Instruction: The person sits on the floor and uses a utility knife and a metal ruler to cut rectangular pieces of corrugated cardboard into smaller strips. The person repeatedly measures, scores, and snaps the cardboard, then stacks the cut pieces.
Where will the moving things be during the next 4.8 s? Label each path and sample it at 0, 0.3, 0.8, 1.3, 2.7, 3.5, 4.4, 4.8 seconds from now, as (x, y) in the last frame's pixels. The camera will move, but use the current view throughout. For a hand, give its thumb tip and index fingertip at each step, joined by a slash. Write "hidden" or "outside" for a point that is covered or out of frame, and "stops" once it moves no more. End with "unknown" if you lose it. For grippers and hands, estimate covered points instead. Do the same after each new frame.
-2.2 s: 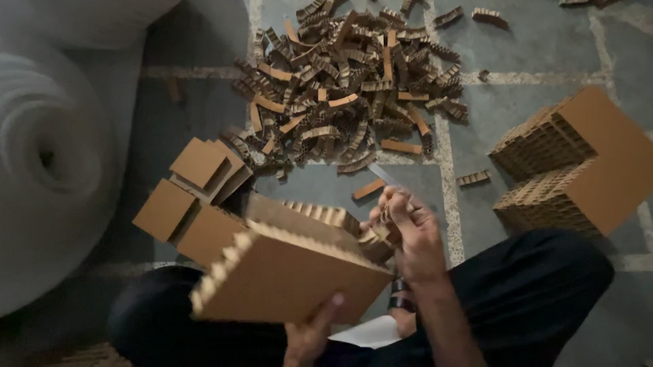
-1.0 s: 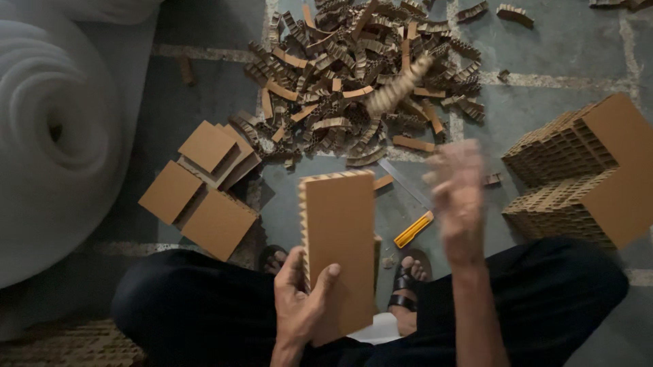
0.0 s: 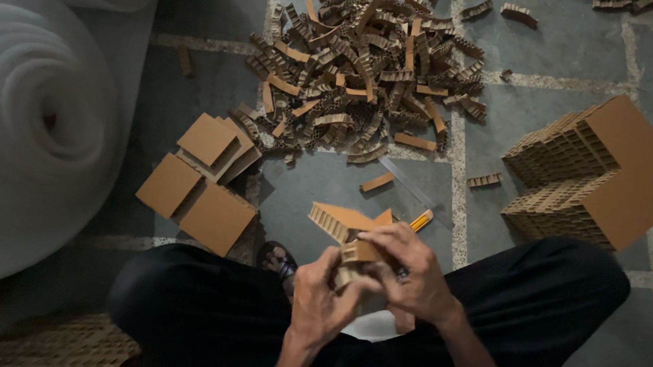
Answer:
folded honeycomb cardboard piece: (352, 245) (350, 248) (334, 227) (327, 210) (231, 234) stops
torn honeycomb cardboard strip: (362, 251) (374, 254) (431, 201) hidden hidden hidden hidden hidden
left hand: (374, 273)/(356, 262) (378, 291)/(373, 277) (348, 264)/(336, 229) (338, 251)/(290, 205) (218, 164)/(165, 96) (279, 187)/(255, 122) (294, 207)/(279, 142) (286, 202)/(267, 135)
right hand: (370, 265)/(364, 237) (371, 267)/(371, 245) (449, 175)/(453, 164) (402, 224)/(380, 216) (248, 245)/(256, 254) (367, 177)/(375, 191) (352, 303)/(347, 298) (358, 162)/(359, 157)

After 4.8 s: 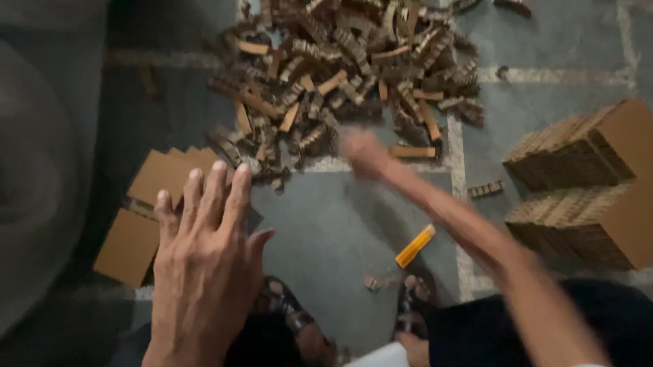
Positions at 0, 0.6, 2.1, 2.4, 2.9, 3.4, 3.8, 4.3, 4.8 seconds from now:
stack of L-shaped cardboard pieces: (592, 186) (592, 186) (592, 186) (592, 186) (592, 186) (592, 186) (592, 186) (583, 210) (573, 220)
pile of cardboard scraps: (342, 76) (342, 73) (371, 68) (373, 69) (365, 60) (353, 59) stops
short ribbed cardboard offcut: (485, 189) (485, 189) (485, 189) (485, 189) (485, 189) (467, 116) hidden hidden hidden
left hand: (270, 235)/(241, 165) (273, 246)/(243, 179) (274, 315)/(252, 268) (245, 309)/(217, 254) (206, 288)/(196, 244) (197, 290)/(186, 227) (308, 253)/(319, 213) (486, 212)/(469, 201) (511, 221)/(496, 221)
right hand: (344, 164)/(345, 157) (358, 105)/(359, 94) (335, 208)/(329, 205) (352, 131)/(355, 108) (415, 124)/(425, 92) (448, 127)/(453, 117) outside (579, 251)/(581, 250) (544, 258)/(546, 256)

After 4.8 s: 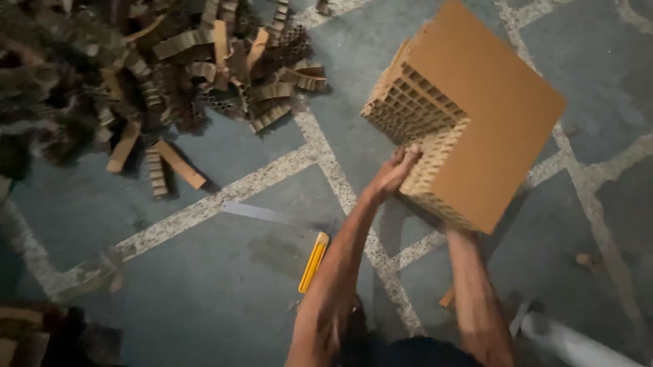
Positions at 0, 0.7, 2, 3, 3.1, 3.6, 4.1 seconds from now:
stack of L-shaped cardboard pieces: (474, 117) (227, 200) (225, 225) (239, 241) (240, 235) (202, 227) (212, 196)
pile of cardboard scraps: (153, 71) (153, 71) (153, 71) (78, 99) (65, 149) stops
left hand: (418, 148)/(411, 147) (221, 264)/(233, 242) (240, 303)/(255, 284) (235, 273)/(252, 258) (228, 269)/(244, 253) (180, 288)/(84, 333) (185, 251)/(109, 246)
right hand: (463, 167)/(465, 162) (290, 205)/(288, 195) (266, 197)/(264, 189) (255, 99)/(229, 51) (258, 104)/(234, 64) (343, 274)/(274, 202) (325, 218)/(293, 156)

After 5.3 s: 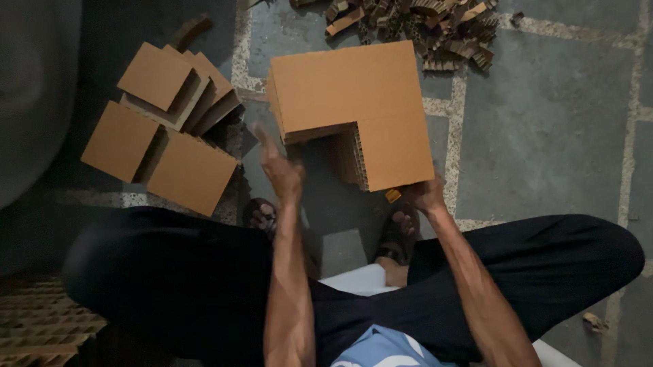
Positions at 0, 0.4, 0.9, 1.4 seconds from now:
left hand: (296, 148)/(268, 127) (353, 191)/(352, 187) (341, 187)/(345, 188) (342, 181)/(344, 177)
right hand: (397, 176)/(400, 169) (385, 175)/(392, 172) (393, 171)/(391, 178) (376, 170)/(383, 166)

